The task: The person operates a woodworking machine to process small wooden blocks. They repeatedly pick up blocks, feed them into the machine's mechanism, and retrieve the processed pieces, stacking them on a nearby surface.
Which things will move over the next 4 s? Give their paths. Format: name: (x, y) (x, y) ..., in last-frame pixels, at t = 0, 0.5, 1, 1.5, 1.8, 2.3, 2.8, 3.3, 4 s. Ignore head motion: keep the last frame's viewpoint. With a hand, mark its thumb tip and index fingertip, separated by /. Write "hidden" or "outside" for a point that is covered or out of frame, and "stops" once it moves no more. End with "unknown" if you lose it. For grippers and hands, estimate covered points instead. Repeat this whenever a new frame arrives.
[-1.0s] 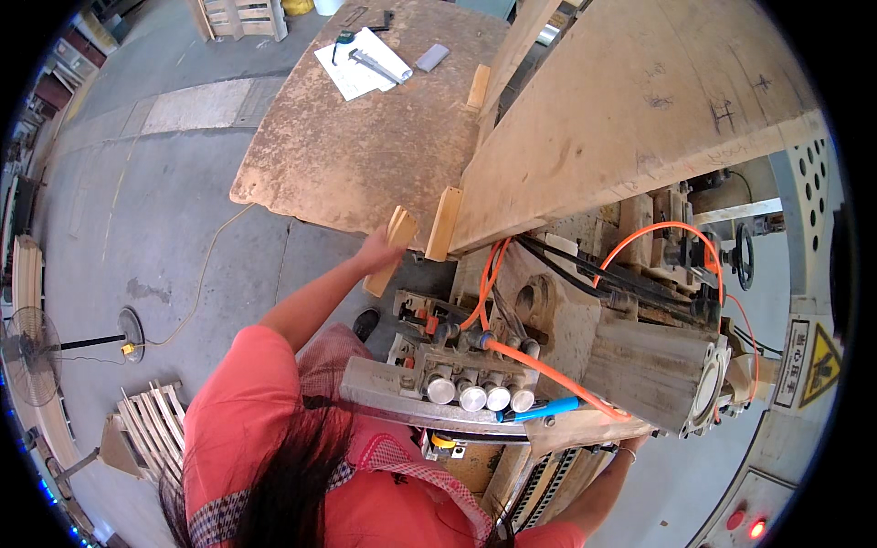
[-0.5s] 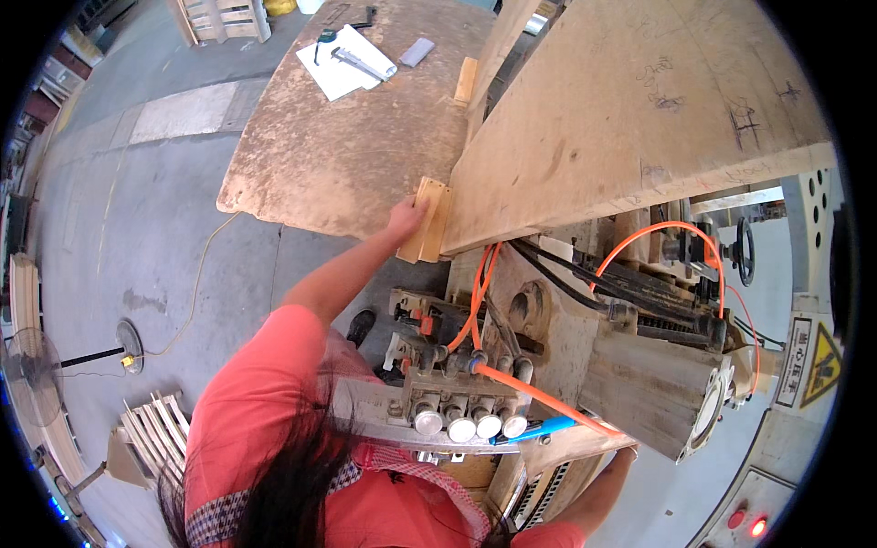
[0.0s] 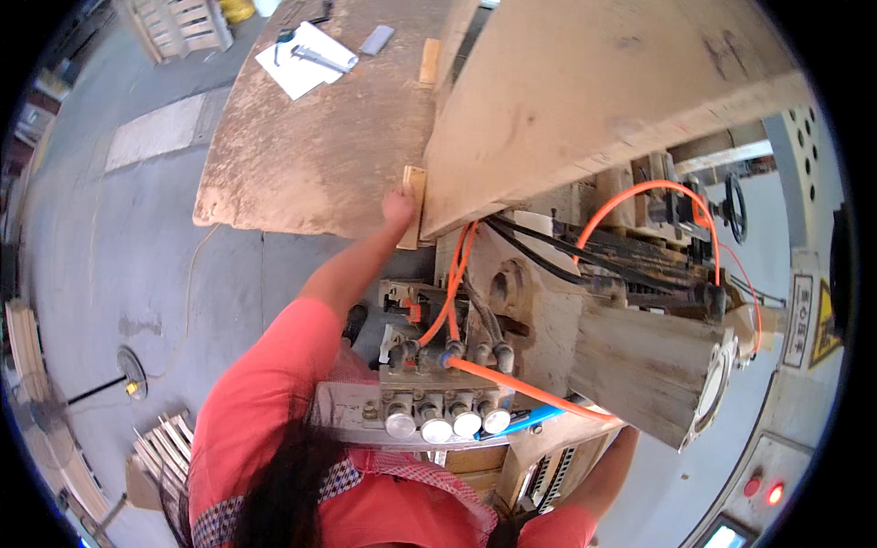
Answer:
small light wooden block: hidden hidden (630, 358) (625, 355) (625, 354) (624, 349) (624, 348) (627, 355) (631, 381)
left hand: (413, 190)/(405, 192) (411, 194)/(399, 196) (374, 330)/(370, 317) (435, 402)/(444, 388) (457, 423)/(474, 412) (456, 424)/(475, 411) (457, 420)/(476, 409) (461, 422)/(482, 409) (441, 432)/(460, 415)

